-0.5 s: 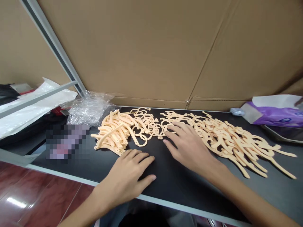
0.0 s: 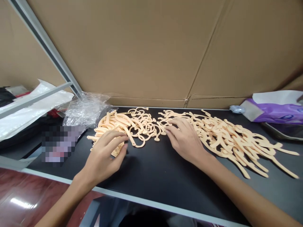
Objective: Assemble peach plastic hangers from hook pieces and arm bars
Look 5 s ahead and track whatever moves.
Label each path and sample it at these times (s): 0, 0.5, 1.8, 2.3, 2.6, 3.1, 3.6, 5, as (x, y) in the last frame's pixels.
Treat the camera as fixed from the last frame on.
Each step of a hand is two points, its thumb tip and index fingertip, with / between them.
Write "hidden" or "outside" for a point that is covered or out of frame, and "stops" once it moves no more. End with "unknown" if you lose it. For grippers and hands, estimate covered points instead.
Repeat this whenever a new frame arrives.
peach plastic hanger hook: hidden hidden (144, 143) (153, 143) (149, 144) (157, 139) (151, 147) (152, 145)
left hand: (125, 144)/(131, 139) (139, 167)/(145, 155) (136, 133)/(139, 129) (141, 117)/(139, 118) (141, 117)/(141, 119) (148, 114)/(147, 118) (141, 116)/(137, 114) (141, 110)/(138, 107)
right hand: (168, 131)/(165, 130) (169, 128)/(167, 132) (158, 134)/(157, 139) (164, 137)/(162, 142) (158, 142)/(154, 143) (166, 138)/(163, 142) (160, 145)/(155, 147) (161, 144)/(160, 148)

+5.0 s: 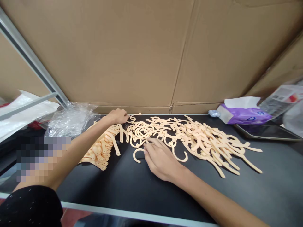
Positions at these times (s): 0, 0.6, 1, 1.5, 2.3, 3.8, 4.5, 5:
peach plastic hanger hook: (138, 153) (137, 153) (138, 152) (137, 152) (165, 128) (162, 145) (166, 141) (163, 146)
peach plastic hanger arm bar: hidden hidden hidden hidden (138, 146) (143, 158) (144, 164) (145, 157)
left hand: (129, 118)/(127, 115) (136, 121)/(134, 117) (142, 123)/(141, 119) (129, 123)/(133, 122) (135, 145)/(140, 144) (145, 165)/(152, 166) (149, 168)/(150, 157) (147, 162)/(152, 161)
right hand: (146, 152)/(145, 155) (145, 152)/(145, 155) (145, 152)/(145, 155) (146, 150)/(145, 154) (159, 129)/(158, 133) (160, 150)/(164, 150) (163, 146)/(166, 145) (160, 148)/(164, 149)

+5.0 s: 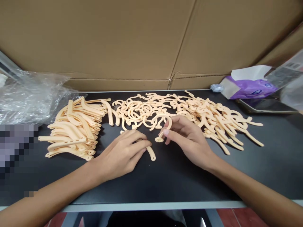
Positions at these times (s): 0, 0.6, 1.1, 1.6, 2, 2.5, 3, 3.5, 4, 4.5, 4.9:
peach plastic hanger hook: (167, 128) (166, 127) (163, 132) (162, 134) (161, 135) (163, 133) (162, 134) (158, 136) (161, 133) (164, 133) (162, 135)
peach plastic hanger arm bar: (142, 143) (136, 145) (138, 147) (139, 147) (137, 146) (132, 144) (132, 145) (135, 147) (133, 145) stops
left hand: (144, 148)/(151, 146) (136, 144)/(145, 145) (139, 147)/(147, 149) (140, 149)/(145, 150) (145, 152)/(143, 151) (144, 149)/(142, 150) (147, 151)/(142, 153) (150, 154)/(144, 156) (149, 152)/(143, 153) (146, 151)/(146, 152) (148, 152)/(146, 154)
right hand: (163, 130)/(167, 132) (157, 136)/(164, 136) (152, 145)/(162, 140) (153, 148)/(160, 146) (151, 149)/(158, 146) (151, 149)/(158, 146) (152, 148)/(157, 146) (154, 148)/(158, 149) (153, 145)/(159, 147) (153, 148)/(157, 146) (152, 150)/(158, 150)

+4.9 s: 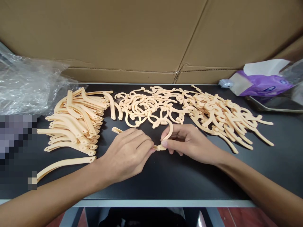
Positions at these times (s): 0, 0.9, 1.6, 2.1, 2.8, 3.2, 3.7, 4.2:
peach plastic hanger hook: (169, 131) (166, 132) (176, 127) (179, 125) (182, 125) (166, 125) (158, 122) (159, 121)
peach plastic hanger arm bar: (138, 140) (135, 141) (138, 147) (139, 142) (153, 140) (137, 137) (134, 137) (136, 139)
peach plastic hanger arm bar: (62, 163) (62, 163) (62, 163) (94, 170) (163, 149) (160, 148) (160, 144) (168, 134)
left hand: (154, 148)/(151, 150) (153, 147)/(149, 151) (96, 161)/(102, 152) (93, 191)/(100, 174) (165, 152)/(164, 131) (155, 138)/(154, 139) (151, 134)/(151, 135) (154, 137)/(148, 138)
right hand: (159, 146)/(165, 146) (158, 147)/(162, 148) (163, 140)/(165, 139) (167, 137)/(166, 133) (168, 136)/(167, 136) (161, 141)/(161, 134) (161, 146)/(160, 146) (167, 134)/(164, 137)

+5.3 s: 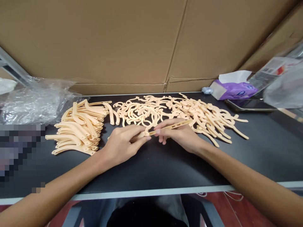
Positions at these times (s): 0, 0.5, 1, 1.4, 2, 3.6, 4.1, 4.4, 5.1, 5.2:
peach plastic hanger hook: (151, 125) (147, 126) (147, 129) (145, 132) (142, 140) (136, 147) (151, 131) (153, 129) (152, 126) (152, 126)
peach plastic hanger arm bar: (133, 139) (125, 140) (124, 136) (127, 135) (124, 137) (115, 146) (116, 147) (122, 149) (129, 151) (129, 151)
peach plastic hanger arm bar: (170, 127) (169, 131) (170, 132) (173, 132) (170, 131) (171, 140) (167, 137) (165, 147) (169, 146) (169, 146)
left hand: (147, 136)/(143, 139) (140, 139)/(140, 140) (143, 141)/(145, 139) (143, 142)/(147, 139) (142, 143)/(147, 142) (140, 145)/(146, 142) (141, 144)/(145, 139) (143, 144)/(146, 140) (121, 189)/(127, 169) (129, 193)/(131, 166)
right hand: (154, 133)/(154, 132) (156, 136)/(155, 133) (154, 139)/(155, 136) (155, 138)/(154, 135) (155, 137)/(152, 135) (154, 141)/(153, 144) (169, 119)/(170, 120) (161, 154)/(159, 147) (171, 174)/(169, 165) (167, 183)/(167, 162)

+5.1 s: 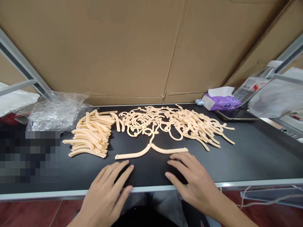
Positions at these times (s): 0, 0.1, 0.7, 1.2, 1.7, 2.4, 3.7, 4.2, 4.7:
peach plastic hanger hook: (153, 133) (153, 133) (153, 133) (153, 133) (153, 134) (146, 137) (141, 139) (140, 148) (140, 144)
peach plastic hanger arm bar: (134, 154) (134, 154) (134, 154) (134, 154) (132, 153) (119, 157) (118, 153) (120, 152) (119, 151)
peach plastic hanger arm bar: (169, 151) (169, 151) (169, 151) (169, 151) (170, 149) (162, 160) (160, 156) stops
small peach plastic hanger end piece: hidden hidden hidden hidden hidden (197, 145) (187, 149) (179, 153) (182, 153)
left hand: (128, 186)/(134, 168) (134, 189)/(136, 165) (136, 187)/(137, 165) (132, 188)/(136, 166) (170, 161)/(178, 155) (163, 159)/(165, 161) (158, 157)/(166, 157) (159, 157)/(167, 159) (162, 157)/(165, 161)
right hand: (170, 173)/(168, 165) (167, 181)/(166, 163) (162, 186)/(166, 162) (163, 187)/(167, 162) (172, 189)/(170, 169) (205, 159)/(204, 150) (191, 153)/(190, 152) (183, 154)/(184, 155) (187, 155)/(180, 154)

